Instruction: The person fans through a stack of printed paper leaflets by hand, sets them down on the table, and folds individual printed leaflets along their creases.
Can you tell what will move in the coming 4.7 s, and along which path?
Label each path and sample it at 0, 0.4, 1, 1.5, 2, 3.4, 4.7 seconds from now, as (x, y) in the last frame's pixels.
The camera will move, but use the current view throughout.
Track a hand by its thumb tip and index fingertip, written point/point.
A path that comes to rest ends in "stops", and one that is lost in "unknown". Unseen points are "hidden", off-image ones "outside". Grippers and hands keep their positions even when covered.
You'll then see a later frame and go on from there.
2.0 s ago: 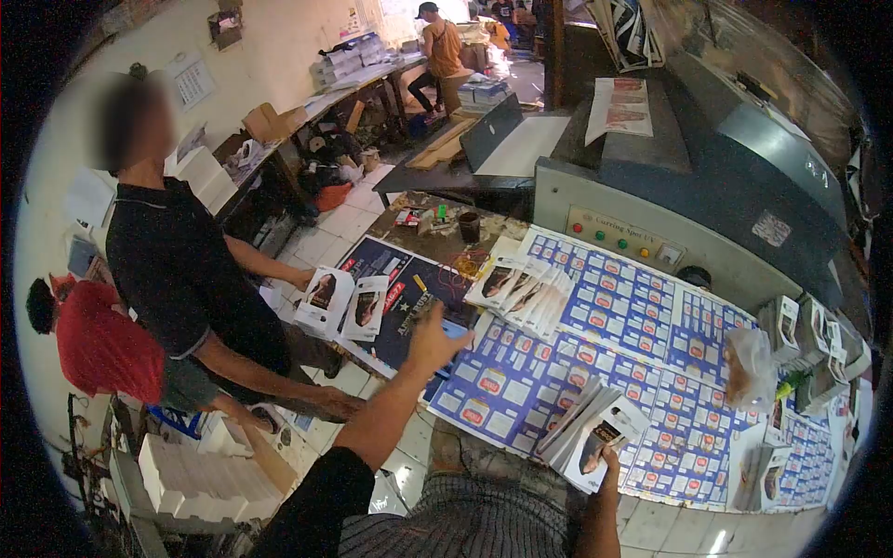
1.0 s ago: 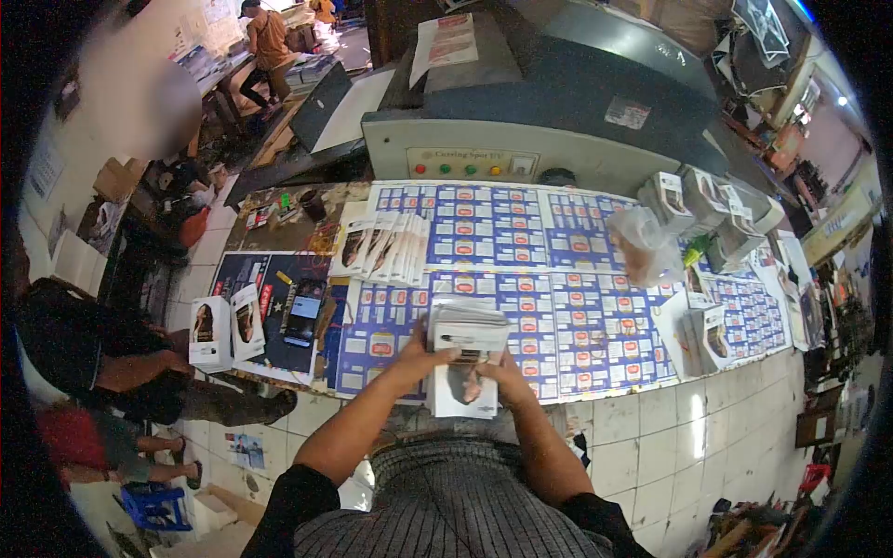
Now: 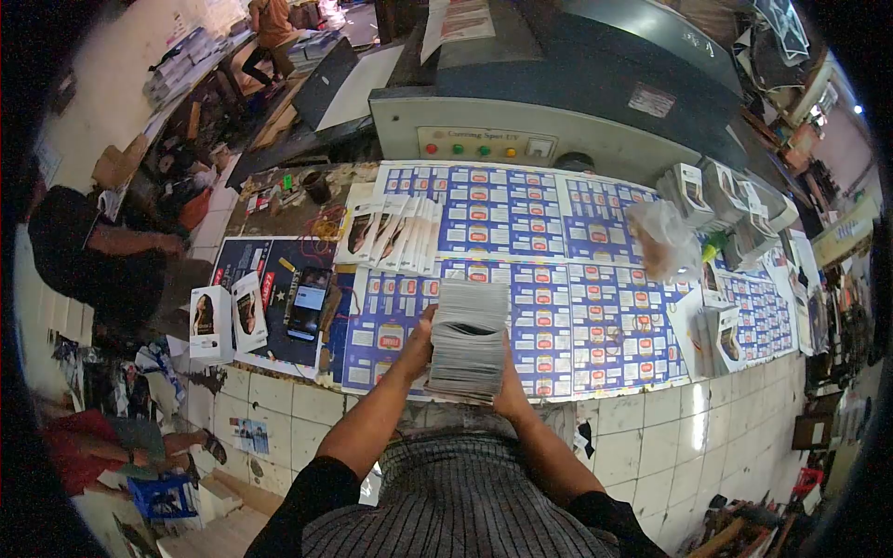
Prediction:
thick stack of white printed leaflets: (469, 339) (462, 340) (446, 313) (469, 337) (554, 301) (694, 239) (700, 234)
left hand: (420, 315)/(445, 305) (415, 316)/(440, 315) (417, 300)/(455, 299) (485, 345)/(493, 342) (576, 313)/(568, 288) (321, 327)/(315, 312) (231, 379)/(239, 389)
right hand: (464, 383)/(501, 323) (458, 388)/(501, 324) (470, 358)/(504, 304) (523, 339)/(519, 321) (595, 345)/(592, 321) (712, 248)/(706, 253) (693, 341)/(697, 332)

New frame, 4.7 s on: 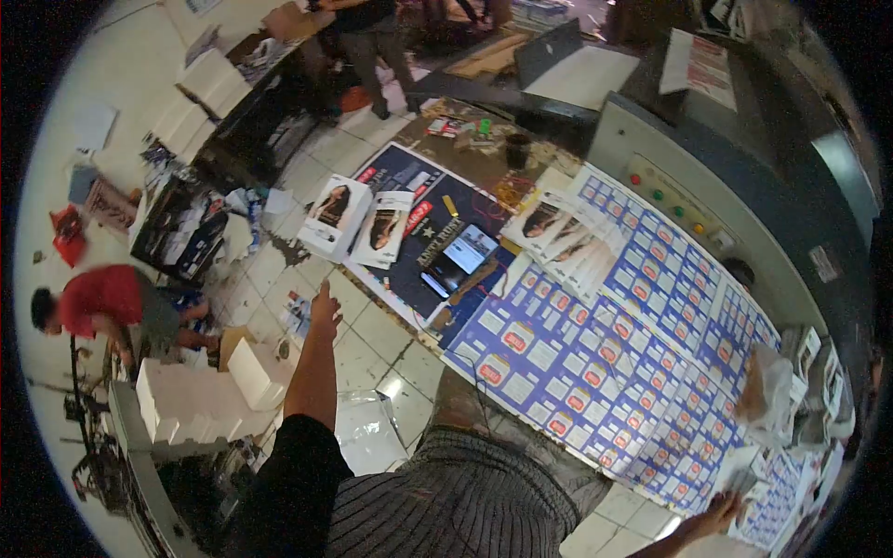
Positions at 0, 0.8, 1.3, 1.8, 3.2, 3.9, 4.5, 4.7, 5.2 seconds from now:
smaller stack of white printed leaflets: (565, 237) (568, 238) (569, 244) (574, 241) (582, 366) (574, 383) (586, 365) (589, 356) (595, 345)
left hand: (327, 278)/(327, 288) (581, 277)/(561, 223) (566, 233)/(545, 228) (561, 252)/(559, 247) (565, 388)/(567, 329) (558, 391)/(571, 353) (568, 385)/(570, 347) (570, 381)/(570, 344) (576, 368)/(573, 336)
right hand: (731, 494)/(737, 489) (599, 404)/(613, 390) (599, 270)/(611, 279) (567, 249)/(593, 250) (562, 396)/(607, 357) (565, 400)/(614, 357) (588, 398)/(618, 373) (594, 396)/(607, 384) (603, 390)/(609, 394)

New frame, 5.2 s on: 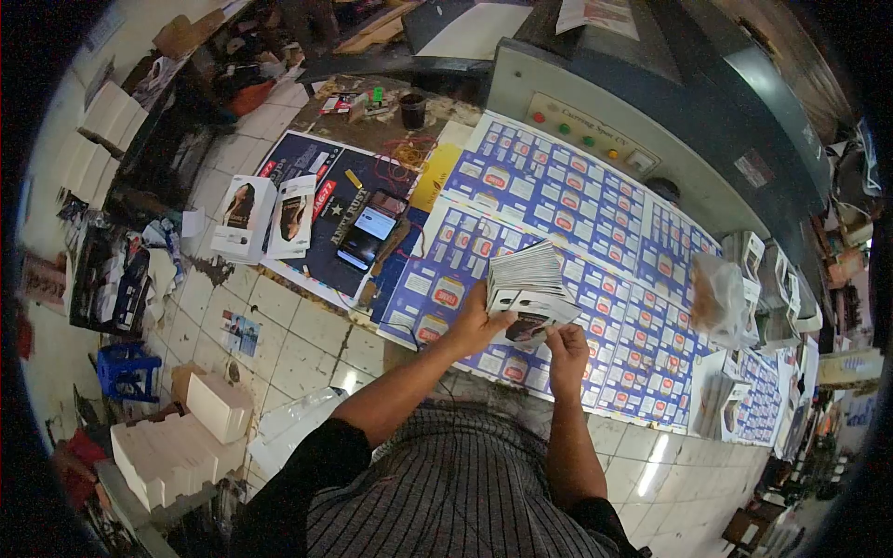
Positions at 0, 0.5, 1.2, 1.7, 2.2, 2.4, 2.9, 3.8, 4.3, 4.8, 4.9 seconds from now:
smaller stack of white printed leaflets: (529, 283) (505, 241) (483, 199) (466, 198) stops
single folded printed leaflet: (536, 319) (559, 325) (574, 353) (570, 351) (590, 383) (604, 389) (600, 372) (547, 401) (539, 344) stops
left hand: (514, 309)/(503, 278) (503, 214)/(485, 217) (492, 173)/(450, 168) (567, 305)/(558, 292) (580, 366)/(578, 358) (578, 386)/(591, 365) (567, 368)/(578, 351) (532, 388)/(545, 376) (525, 364)/(529, 354) (530, 375)/(529, 342) (529, 369)/(528, 342)
right hand: (548, 325)/(556, 328) (576, 333)/(579, 336) (593, 358)/(597, 356) (589, 358)/(592, 353) (605, 377)/(608, 363) (606, 399)/(614, 392) (608, 404)/(628, 390) (560, 405)/(566, 381) (599, 366)/(621, 349) (524, 353)/(538, 339) (532, 353)/(538, 344)

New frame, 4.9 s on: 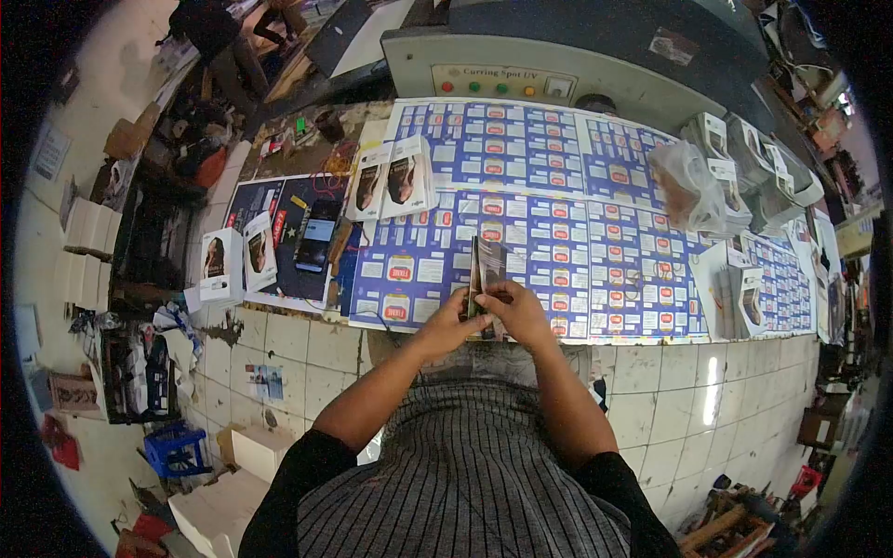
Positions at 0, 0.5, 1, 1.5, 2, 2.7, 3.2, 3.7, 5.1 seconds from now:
single folded printed leaflet: (488, 282) (498, 288) (499, 290) (469, 286) (468, 290) (470, 288) stops
left hand: (487, 313)/(483, 288) (459, 304)/(458, 275) (460, 320)/(460, 272) (445, 324)/(449, 271) (445, 305)/(445, 262) (453, 324)/(450, 267) (453, 325)/(447, 265) (452, 325)/(448, 265) (454, 325)/(463, 265)
right hand: (481, 295)/(492, 287) (541, 286)/(546, 286) (548, 289)/(555, 288) (456, 288)/(460, 254) (456, 292)/(465, 254) (466, 301)/(474, 259) (466, 308)/(474, 266) (467, 307)/(476, 265) (531, 293)/(521, 259)

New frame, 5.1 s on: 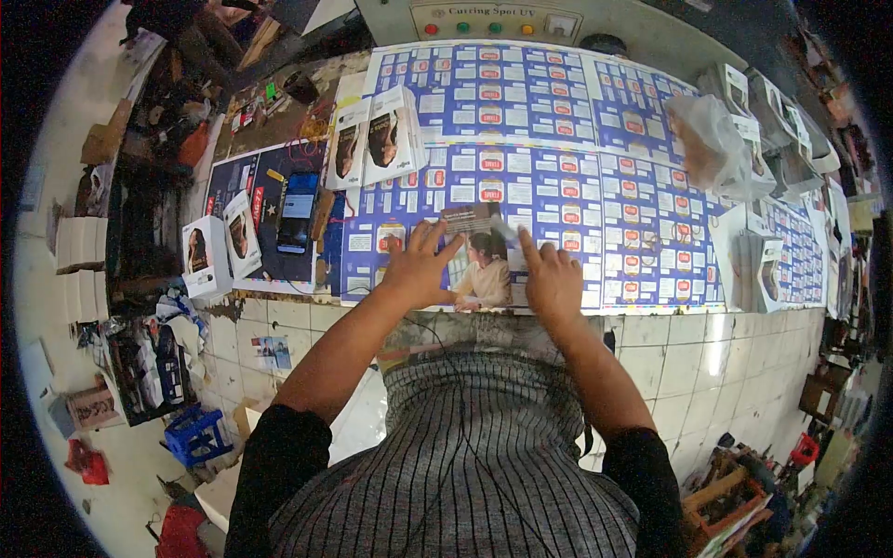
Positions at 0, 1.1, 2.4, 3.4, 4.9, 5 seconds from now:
single folded printed leaflet: (477, 257) (475, 258) (474, 259) (466, 299) (503, 337) (503, 336)
left hand: (454, 300)/(460, 232) (453, 298)/(458, 232) (452, 300)/(454, 258) (448, 300)/(454, 280) (455, 326)/(455, 304) (457, 327)/(456, 306)
right hand: (538, 263)/(526, 225) (523, 215)/(518, 185) (562, 362)/(549, 354) (487, 305)/(486, 285) (587, 278)/(569, 278) (576, 282)/(565, 282)

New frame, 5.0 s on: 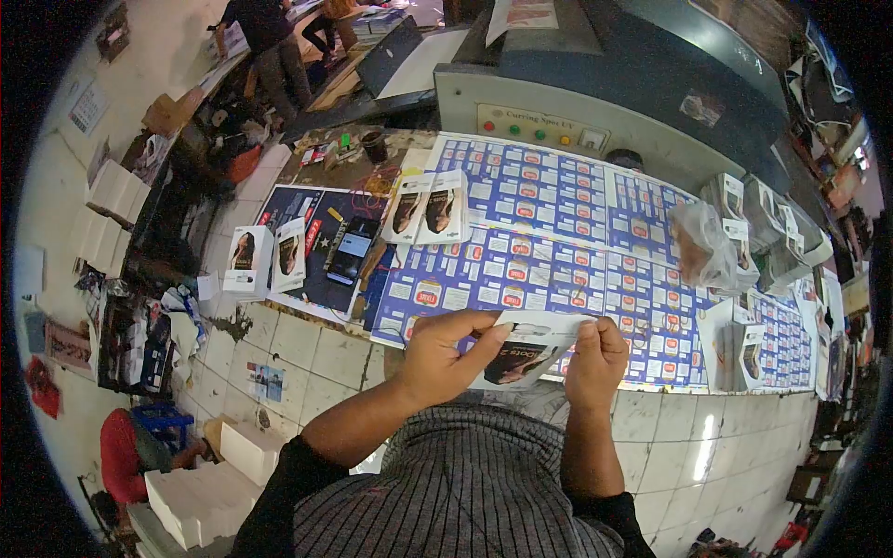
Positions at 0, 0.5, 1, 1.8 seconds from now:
single folded printed leaflet: (527, 349) (486, 321) (499, 354) (475, 289)
left hand: (501, 330)/(501, 318) (439, 272)/(453, 266) (475, 342)/(475, 333) (436, 254)/(439, 245)
right hand: (581, 319)/(573, 322) (530, 342)/(530, 338) (524, 358)/(530, 353) (496, 299)/(504, 292)

